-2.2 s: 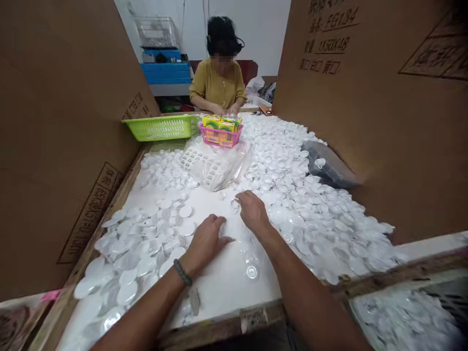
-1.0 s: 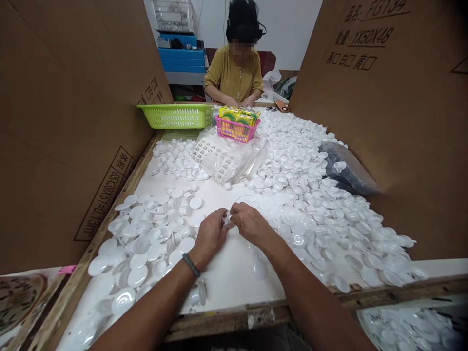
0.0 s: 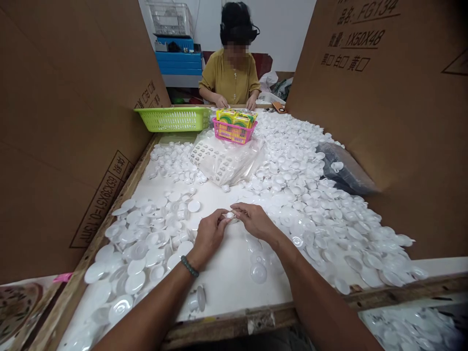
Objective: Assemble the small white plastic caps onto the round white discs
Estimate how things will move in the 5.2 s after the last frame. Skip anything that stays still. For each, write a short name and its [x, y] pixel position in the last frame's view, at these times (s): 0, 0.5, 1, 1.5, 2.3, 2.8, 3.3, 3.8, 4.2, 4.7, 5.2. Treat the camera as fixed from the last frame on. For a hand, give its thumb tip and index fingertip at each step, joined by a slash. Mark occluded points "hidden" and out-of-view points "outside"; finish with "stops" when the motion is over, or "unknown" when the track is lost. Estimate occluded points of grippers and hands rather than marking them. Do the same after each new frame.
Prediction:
round white plastic disc: [230, 215] [231, 220] [232, 224] [231, 222] [230, 223] [226, 218] [224, 217] [222, 217] hidden hidden hidden
left hand: [228, 218]/[230, 214] [229, 217]/[226, 221] [233, 221]/[225, 221] [233, 221]/[224, 222] [228, 218]/[221, 221] [227, 214]/[219, 221] [226, 214]/[224, 213] [222, 213]/[224, 214] [171, 207]/[168, 210] [211, 197]/[208, 193] [228, 221]/[230, 219]
right hand: [236, 212]/[229, 209] [230, 221]/[229, 217] [233, 228]/[236, 228] [233, 225]/[239, 226] [229, 224]/[231, 221] [229, 219]/[231, 222] [230, 218]/[235, 224] [227, 216]/[232, 222] [238, 205]/[236, 206] [238, 209]/[240, 211] [237, 214]/[235, 217]

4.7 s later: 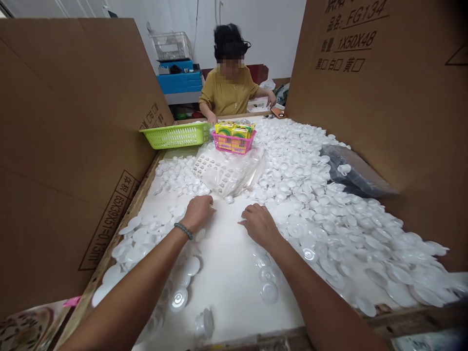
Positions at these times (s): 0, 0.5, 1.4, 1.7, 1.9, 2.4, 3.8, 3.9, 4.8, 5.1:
round white plastic disc: hidden [239, 225] [238, 230] [235, 232] [232, 232] [234, 238] [232, 230] [231, 241] [231, 243] [229, 237]
left hand: [215, 210]/[212, 206] [233, 236]/[235, 233] [238, 237]/[234, 232] [236, 236]/[233, 231] [233, 236]/[233, 232] [236, 240]/[234, 228] [231, 224]/[225, 223] [232, 233]/[226, 233] [234, 239]/[221, 243] [231, 234]/[222, 245]
right hand: [243, 221]/[245, 223] [242, 227]/[240, 230] [242, 227]/[245, 234] [241, 231]/[241, 239] [241, 234]/[240, 242] [240, 232]/[238, 241] [231, 236]/[233, 230] [231, 247]/[234, 241] [234, 241]/[243, 249] [232, 239]/[236, 240]

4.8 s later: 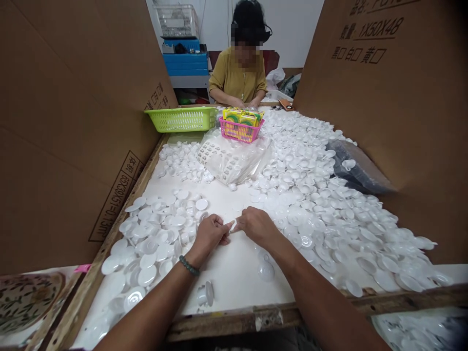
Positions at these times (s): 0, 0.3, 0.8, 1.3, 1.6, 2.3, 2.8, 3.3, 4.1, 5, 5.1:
round white plastic disc: [233, 226] [231, 221] [230, 222] [229, 217] [227, 220] hidden hidden hidden hidden hidden hidden
round white plastic disc: hidden hidden hidden hidden hidden hidden hidden hidden [243, 200] [235, 211] [238, 210]
small white plastic cap: hidden hidden hidden hidden hidden hidden hidden [239, 190] [228, 211] [233, 214] [234, 213]
left hand: [236, 223]/[223, 226] [233, 218]/[224, 228] [232, 216]/[227, 229] [228, 214]/[229, 229] [225, 214]/[225, 229] [230, 189]/[230, 190] [237, 190]/[235, 188] [237, 192]/[240, 192] [229, 218]/[227, 211] [235, 219]/[235, 210] [235, 219]/[235, 210]
right hand: [236, 225]/[244, 233] [234, 223]/[237, 224] [231, 223]/[233, 221] [228, 219]/[238, 229] [228, 219]/[234, 223] [235, 215]/[234, 217] [247, 206]/[243, 208] [255, 197]/[249, 192] [245, 198]/[241, 201] [244, 212]/[234, 210] [245, 209]/[237, 205]

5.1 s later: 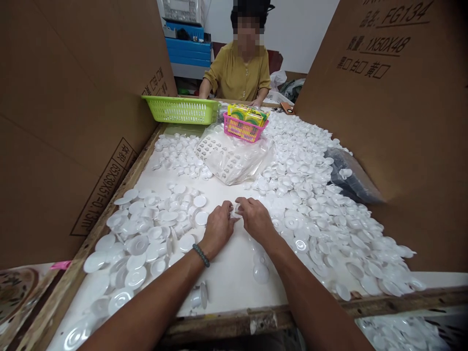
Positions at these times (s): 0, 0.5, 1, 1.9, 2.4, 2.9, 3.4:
round white plastic disc: [236, 210] [234, 212] [235, 213] [234, 231] [232, 235] [232, 237] [234, 244]
left hand: [233, 219]/[233, 209] [234, 217]/[234, 211] [236, 217]/[235, 213] [236, 236]/[236, 227] [233, 241]/[237, 224] [238, 242]/[232, 239] [236, 240]/[227, 237]
right hand: [244, 209]/[236, 205] [242, 212]/[235, 210] [242, 210]/[239, 210] [246, 235]/[235, 229] [244, 237]/[233, 232] [237, 245]/[231, 232] [234, 245]/[230, 232]

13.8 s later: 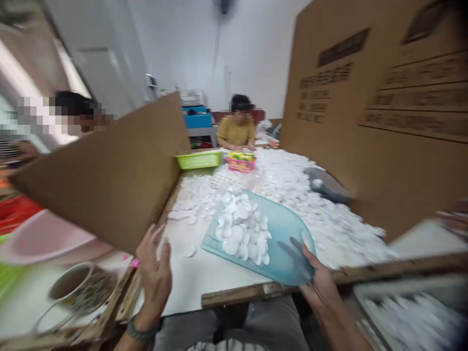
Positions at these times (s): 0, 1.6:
left hand: [166, 242]/[165, 226] [204, 223]/[205, 218]

